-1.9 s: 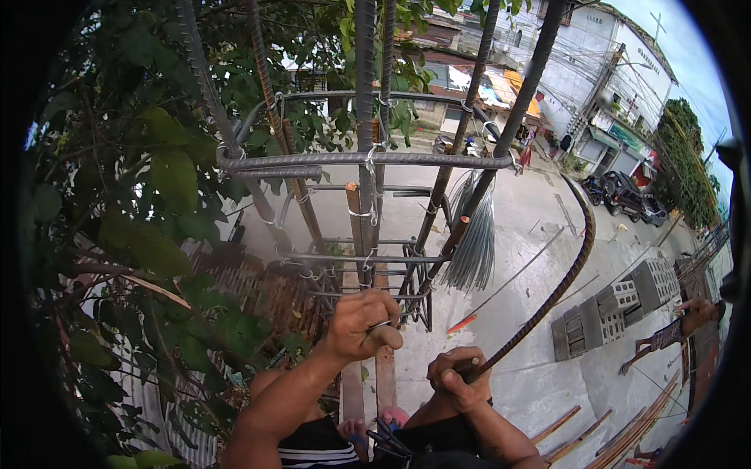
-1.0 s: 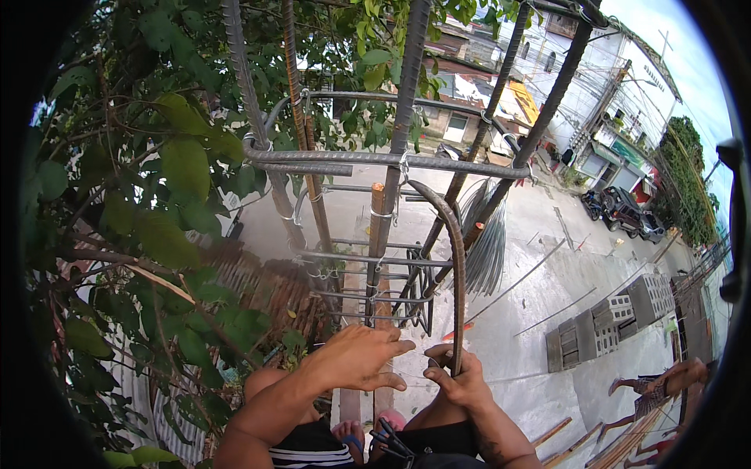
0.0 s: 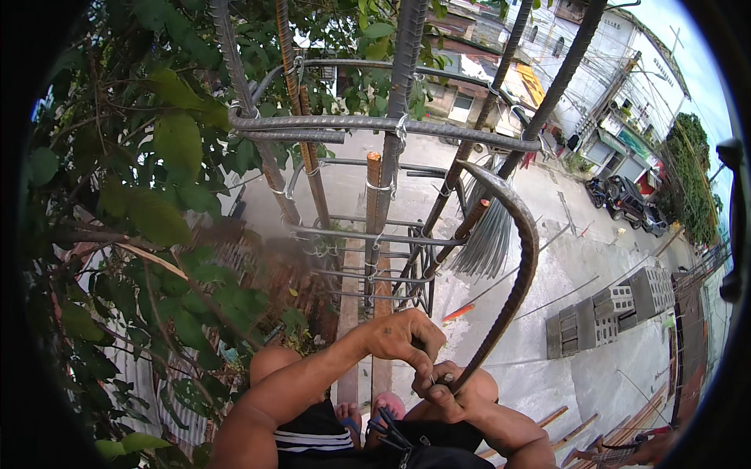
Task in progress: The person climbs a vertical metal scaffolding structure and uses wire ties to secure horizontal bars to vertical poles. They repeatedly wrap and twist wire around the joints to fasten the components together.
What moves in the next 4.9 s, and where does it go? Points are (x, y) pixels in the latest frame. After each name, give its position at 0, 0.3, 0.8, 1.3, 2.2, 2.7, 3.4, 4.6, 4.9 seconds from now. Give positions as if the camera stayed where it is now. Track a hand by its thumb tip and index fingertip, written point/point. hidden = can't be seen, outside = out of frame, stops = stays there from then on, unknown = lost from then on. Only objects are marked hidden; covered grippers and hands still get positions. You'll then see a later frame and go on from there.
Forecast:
hooked rebar tying tool: (523, 281) (521, 258) (556, 273) (589, 266) (381, 275) (367, 195) (371, 174) (387, 174) (396, 175)
thin tie wire: hidden (437, 336) (449, 333) (293, 222) (305, 150) (305, 154) (305, 151) hidden hidden
left hand: (428, 376)/(423, 368) (437, 344)/(416, 330) (432, 331)/(430, 341) (312, 259)/(331, 268) (307, 155)/(320, 162) (312, 166)/(319, 179) (309, 163)/(320, 173) (310, 158)/(317, 174) (310, 156)/(319, 172)
right hand: (430, 393)/(423, 387) (462, 367)/(441, 365) (453, 366)/(448, 366) (470, 338)/(452, 319) (422, 365)/(427, 347) (393, 276)/(407, 262) (401, 247)/(427, 241) (427, 240)/(437, 224) (414, 252)/(427, 260)

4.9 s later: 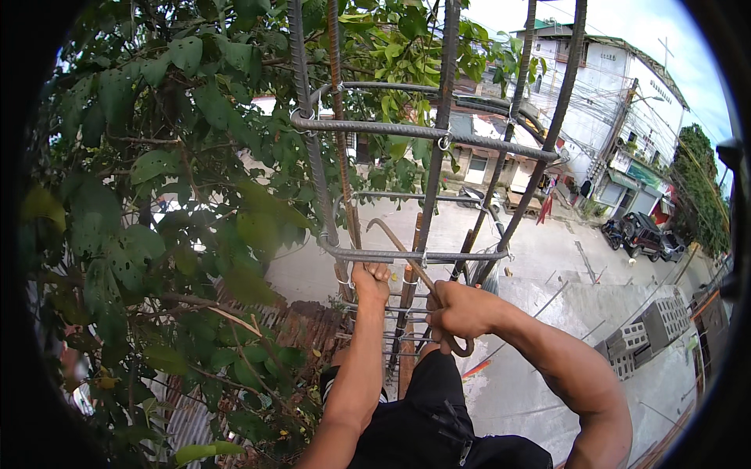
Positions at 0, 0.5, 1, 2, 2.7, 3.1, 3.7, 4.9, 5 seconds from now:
hooked rebar tying tool: (422, 277) (420, 273) (421, 280) (413, 284) (402, 305) (380, 302) (384, 300) (393, 295) (393, 293)
thin tie wire: hidden (353, 231) (352, 228) (352, 217) (348, 225) (351, 230) (348, 208) (351, 216) (351, 215)
left hand: (358, 251)/(367, 264) (359, 238)/(370, 252) (364, 235)/(374, 243) (363, 236)/(371, 242) (336, 234)/(370, 239) (375, 264)/(397, 259) (338, 219)/(338, 219) (365, 230)/(357, 221) (363, 225)/(356, 218)
right hand: (433, 319)/(440, 323) (412, 320)/(411, 323) (418, 324)/(419, 330) (426, 341)/(429, 342) (437, 335)/(415, 335) (414, 350)/(396, 346) (408, 351)/(409, 350) (413, 354)/(393, 338) (418, 351)/(394, 335)

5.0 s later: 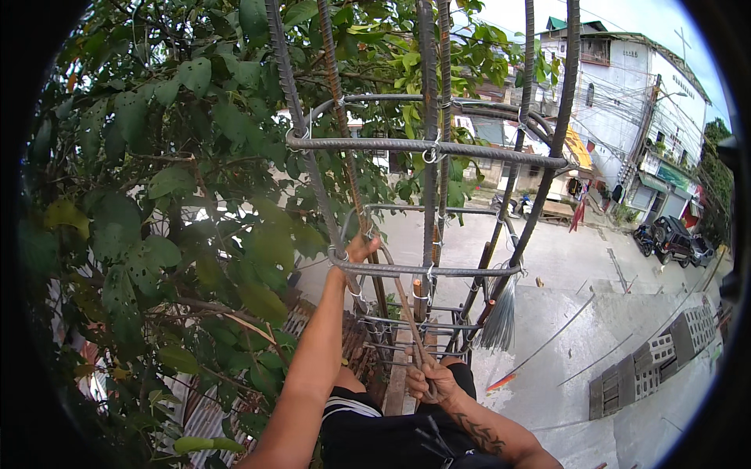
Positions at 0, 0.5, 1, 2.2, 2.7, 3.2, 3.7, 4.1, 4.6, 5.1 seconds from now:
hooked rebar tying tool: (406, 307) (409, 303) (416, 299) (397, 334) (393, 328) (402, 311) (399, 298) (402, 301) stops
left hand: (378, 237)/(373, 230) (378, 237)/(380, 230) (376, 243)/(380, 235) (352, 229)/(372, 225) (363, 247)/(368, 229) (379, 241)/(372, 232) (364, 240)/(372, 236) (360, 225)/(377, 241) (361, 228)/(377, 240) (362, 234)/(374, 236)
right hand: (428, 367)/(406, 349) (412, 372)/(404, 357) (417, 365)/(422, 350) (420, 352)/(377, 338) (402, 364)/(398, 374) (407, 356)/(428, 346) (391, 354)/(405, 343) (408, 356)/(398, 356) (405, 349)/(410, 349) (405, 375)/(407, 362)

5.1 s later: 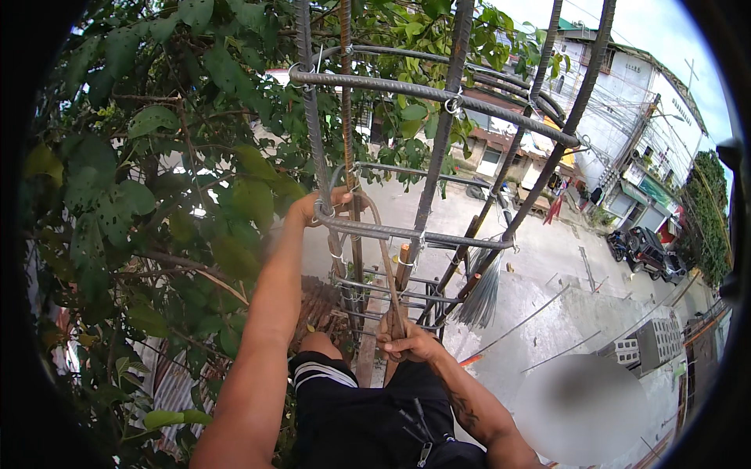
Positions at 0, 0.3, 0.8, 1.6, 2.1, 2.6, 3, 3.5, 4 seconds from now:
hooked rebar tying tool: (388, 267) (391, 273) (401, 258) (378, 276) (375, 339) (550, 238) (528, 216) (556, 223) (582, 215)
left hand: (349, 193)/(359, 197) (352, 198)/(357, 193) (346, 202)/(353, 192) (346, 207)/(350, 206) (309, 232)/(316, 233) (463, 313)/(463, 307) (464, 290)/(466, 282) (489, 314)/(497, 287) (500, 302)/(509, 268)
right hand: (384, 346)/(385, 332) (378, 330)/(391, 338) (404, 320)/(415, 331) (395, 321)/(405, 316) (423, 369)/(424, 359) (491, 283)/(500, 287) (495, 273)/(499, 276) (511, 274)/(514, 279) (523, 286)/(526, 291)

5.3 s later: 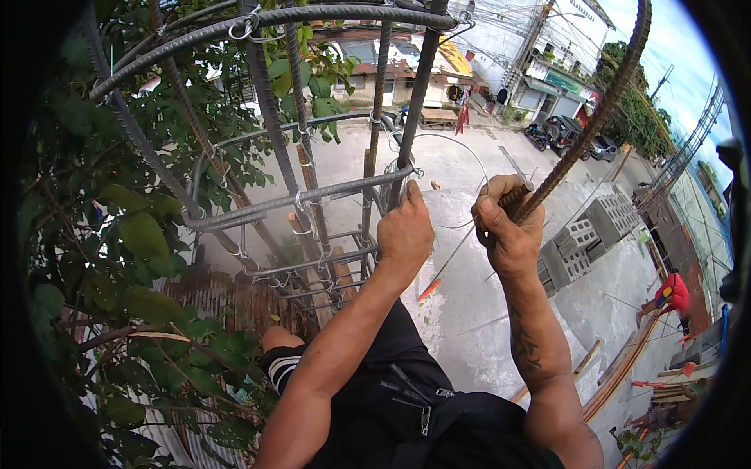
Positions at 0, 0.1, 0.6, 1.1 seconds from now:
hooked rebar tying tool: (598, 117) (588, 118) (597, 204) (546, 241)
thin tie wire: (460, 143) (462, 158) (495, 263) (465, 294)
left hand: (420, 212)/(410, 190) (425, 216)/(414, 190) (492, 305)/(503, 231) (448, 330)/(461, 266)
right hand: (481, 201)/(485, 198) (490, 208)/(494, 207) (498, 291)/(496, 288) (470, 319)/(465, 319)

